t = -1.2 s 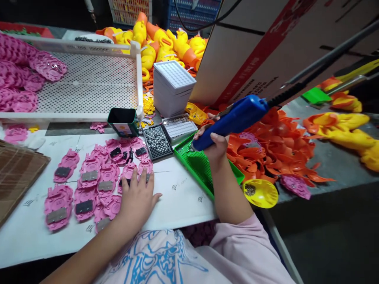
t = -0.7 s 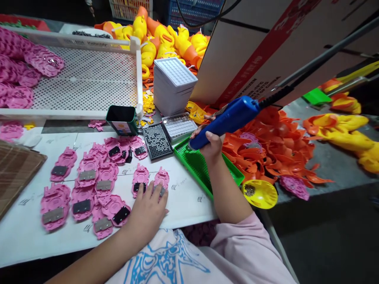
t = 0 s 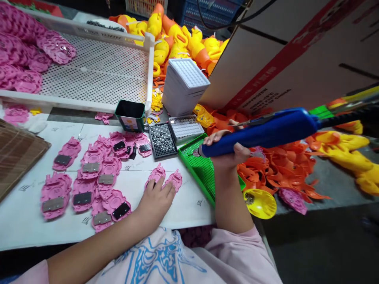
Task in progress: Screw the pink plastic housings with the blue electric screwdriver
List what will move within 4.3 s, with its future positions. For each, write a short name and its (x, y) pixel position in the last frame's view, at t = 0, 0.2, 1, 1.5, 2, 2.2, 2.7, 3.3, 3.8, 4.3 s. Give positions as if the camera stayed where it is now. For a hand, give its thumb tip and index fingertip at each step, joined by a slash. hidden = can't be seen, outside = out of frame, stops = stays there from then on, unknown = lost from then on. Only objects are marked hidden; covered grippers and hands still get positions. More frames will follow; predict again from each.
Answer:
blue electric screwdriver: (261, 133) (241, 136) (213, 144) (243, 135) (238, 129) (235, 129) (234, 129) (238, 137) (216, 141) (207, 148)
right hand: (234, 143)/(227, 133) (223, 153)/(207, 148) (190, 166)/(184, 147) (216, 154)/(207, 143) (216, 136)/(216, 128) (213, 136)/(214, 127) (210, 139)/(214, 127) (224, 159)/(210, 146) (207, 163)/(190, 143) (194, 171)/(178, 156)

